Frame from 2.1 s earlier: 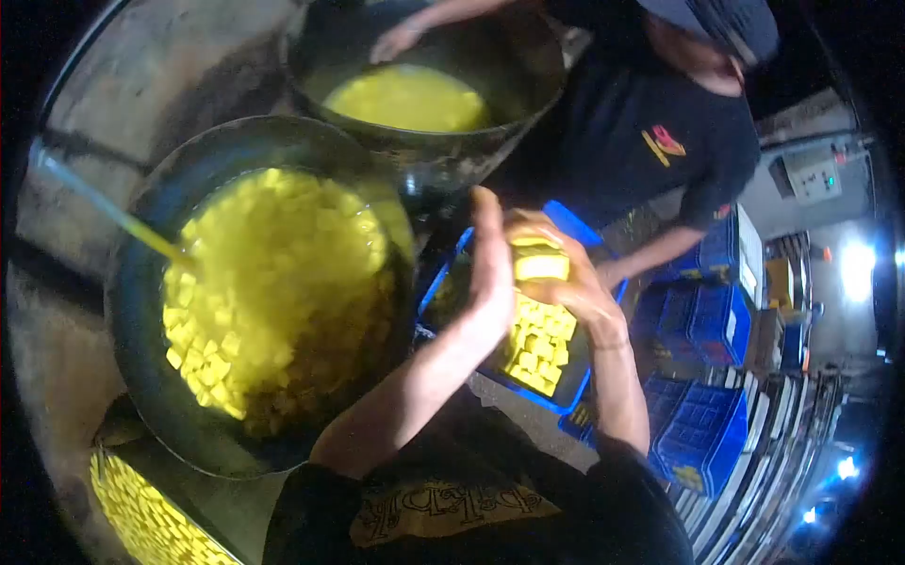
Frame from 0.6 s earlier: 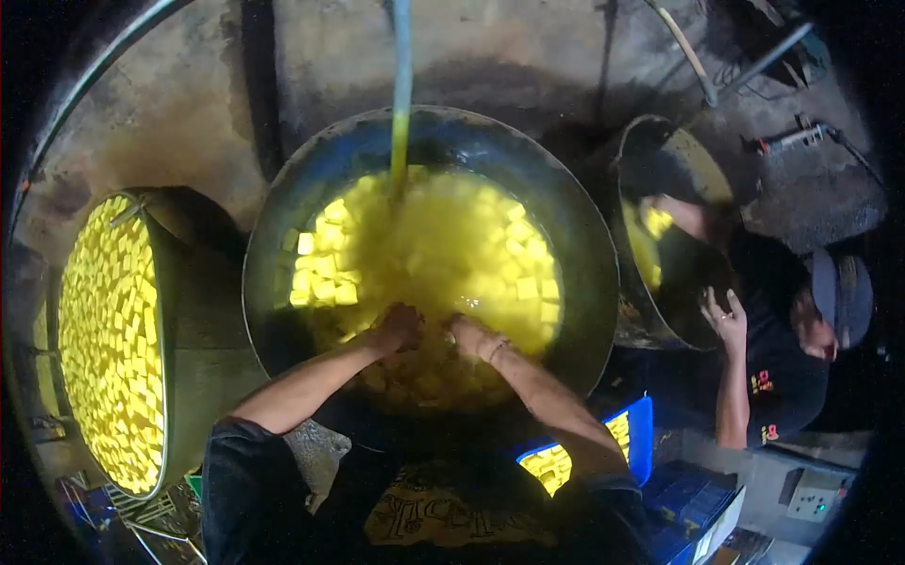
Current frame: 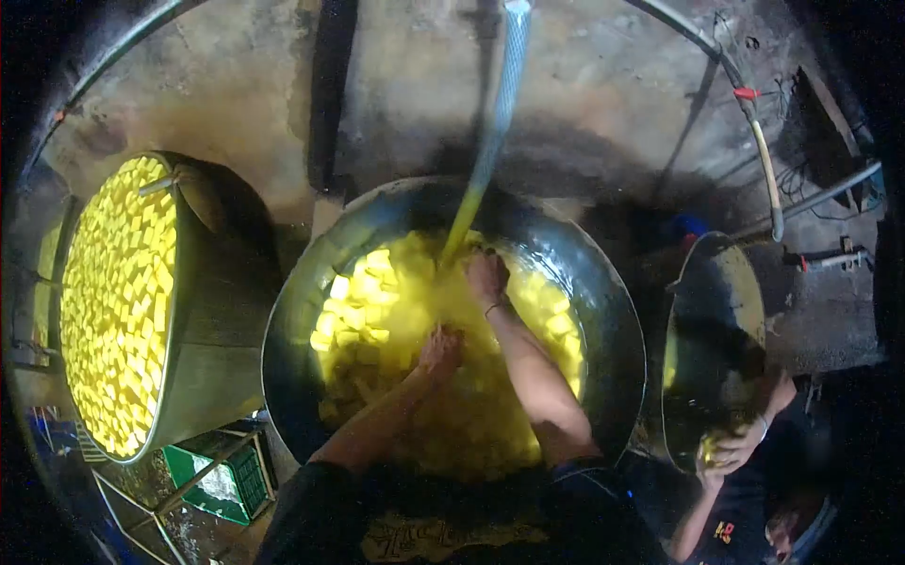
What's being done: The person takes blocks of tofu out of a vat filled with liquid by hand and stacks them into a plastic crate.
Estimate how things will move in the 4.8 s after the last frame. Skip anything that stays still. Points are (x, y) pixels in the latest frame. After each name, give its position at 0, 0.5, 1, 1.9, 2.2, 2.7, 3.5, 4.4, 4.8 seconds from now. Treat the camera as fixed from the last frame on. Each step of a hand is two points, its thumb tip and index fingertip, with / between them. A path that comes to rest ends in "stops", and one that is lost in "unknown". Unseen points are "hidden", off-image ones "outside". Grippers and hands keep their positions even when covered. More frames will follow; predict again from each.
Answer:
stack of yellow tofu blocks: hidden (468, 315) (467, 336) (572, 423) (627, 554) (552, 549) hidden hidden hidden
left hand: (457, 346)/(454, 333) (442, 299)/(453, 295) (456, 318)/(471, 310) (565, 387)/(576, 386) (641, 514)/(640, 515) (582, 544)/(573, 531) (447, 456)/(443, 434) (417, 369)/(427, 353) (451, 312)/(462, 306)
right hand: (466, 265)/(473, 263) (479, 320)/(482, 307) (475, 340)/(472, 319) (564, 451)/(600, 428) outside/(627, 545) (541, 545)/(540, 548) (575, 516)/(586, 508) (473, 300)/(490, 297) (485, 334)/(487, 316)

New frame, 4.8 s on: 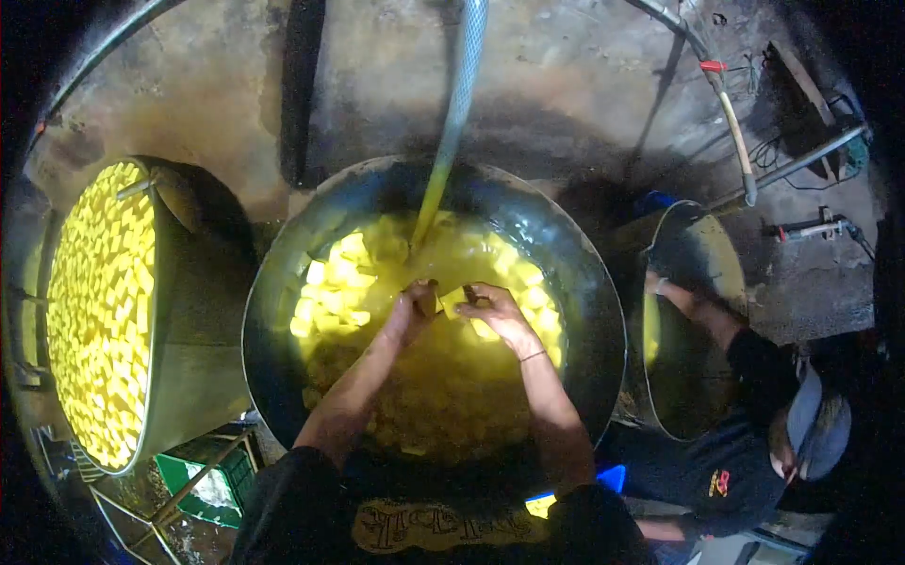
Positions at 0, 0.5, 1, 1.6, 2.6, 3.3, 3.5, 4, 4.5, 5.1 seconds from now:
stack of yellow tofu blocks: (444, 301) (453, 316) (352, 275) (578, 417) (534, 502) hidden hidden hidden hidden hidden
stack of yellow tofu blocks: hidden hidden hidden hidden hidden hidden hidden hidden (455, 307) (436, 312)
left hand: (427, 290)/(437, 283) (438, 300)/(453, 294) (330, 259)/(345, 247) (579, 363)/(603, 375) (512, 531)/(522, 519) (409, 399)/(415, 385) (414, 396)/(416, 383) (452, 352)/(453, 344) (435, 294)/(447, 291) (419, 293)/(433, 287)
right hand: (462, 307)/(462, 290) (451, 308)/(456, 287) (405, 298)/(404, 289) (563, 446)/(601, 397) (526, 482)/(535, 485) (456, 401)/(447, 375) (455, 395)/(446, 373) (492, 273)/(489, 262) (480, 312)/(483, 293) (436, 297)/(443, 281)

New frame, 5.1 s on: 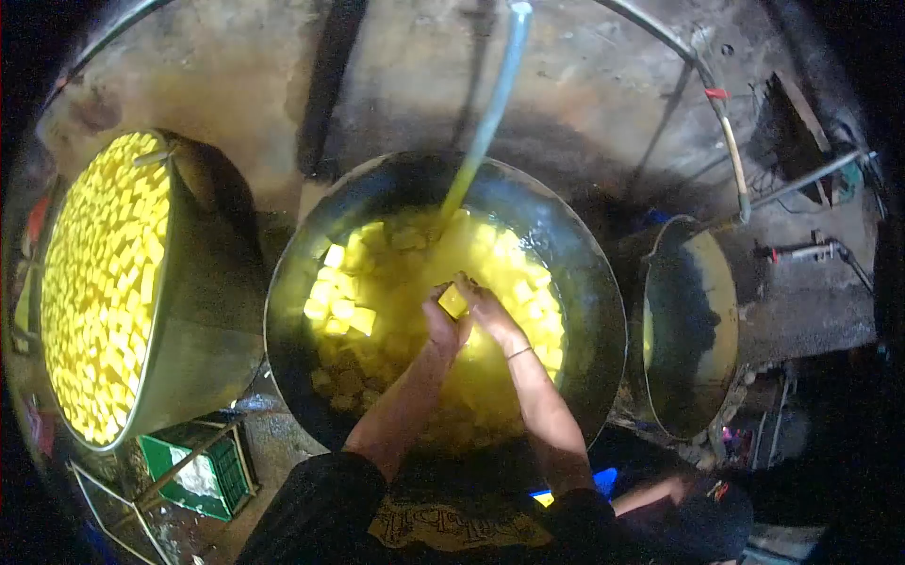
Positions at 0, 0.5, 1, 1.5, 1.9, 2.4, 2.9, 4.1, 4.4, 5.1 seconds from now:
stack of yellow tofu blocks: (452, 301) (370, 253) (515, 328) (644, 519) (547, 553) (526, 536) hidden hidden hidden hidden
stack of yellow tofu blocks: hidden hidden hidden hidden hidden hidden hidden hidden (453, 295) (478, 301)
left hand: (437, 282)/(451, 277) (350, 240)/(358, 222) (507, 307)/(521, 297) (657, 480)/(663, 493) (531, 543)/(532, 537) (498, 551)/(512, 545) (569, 531)/(575, 520) (478, 340)/(472, 339) (461, 303)/(465, 293) (468, 281)/(482, 279)
right hand: (456, 285)/(461, 272) (419, 290)/(415, 282) (545, 381)/(553, 366) (634, 535)/(654, 505) (575, 556)/(569, 548) (532, 517)/(537, 530) (539, 519)/(545, 520) (483, 279)/(493, 277) (489, 281)/(486, 272) (476, 290)/(484, 278)

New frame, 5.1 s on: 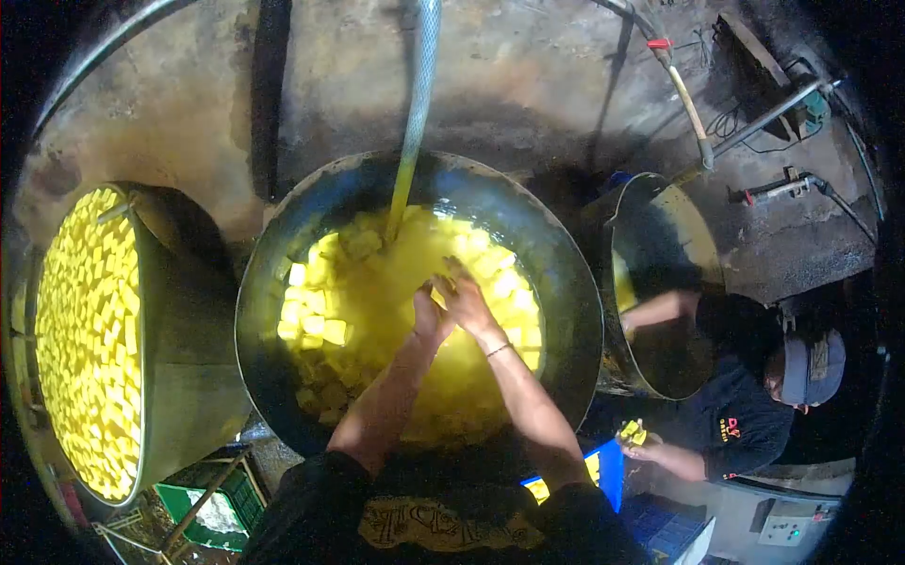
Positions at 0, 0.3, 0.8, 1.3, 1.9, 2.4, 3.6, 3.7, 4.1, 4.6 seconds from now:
stack of yellow tofu blocks: (441, 294) (405, 276) (456, 305) (646, 462) (559, 497) (544, 476) hidden hidden hidden hidden
left hand: (428, 276)/(443, 271) (392, 261)/(406, 252) (441, 275)/(452, 260) (652, 406)/(657, 413) (539, 498)/(544, 486) (520, 502)/(529, 492) (432, 376)/(429, 375) (429, 353)/(425, 351) (414, 335)/(413, 323) (445, 310)/(442, 289)
right hand: (436, 284)/(442, 270) (430, 315)/(445, 316) (472, 340)/(478, 309) (633, 481)/(648, 451) (582, 497)/(573, 490) (537, 460)/(549, 464) (469, 364)/(470, 358) (467, 332)/(471, 331) (434, 267)/(447, 260) (464, 302)/(466, 284)

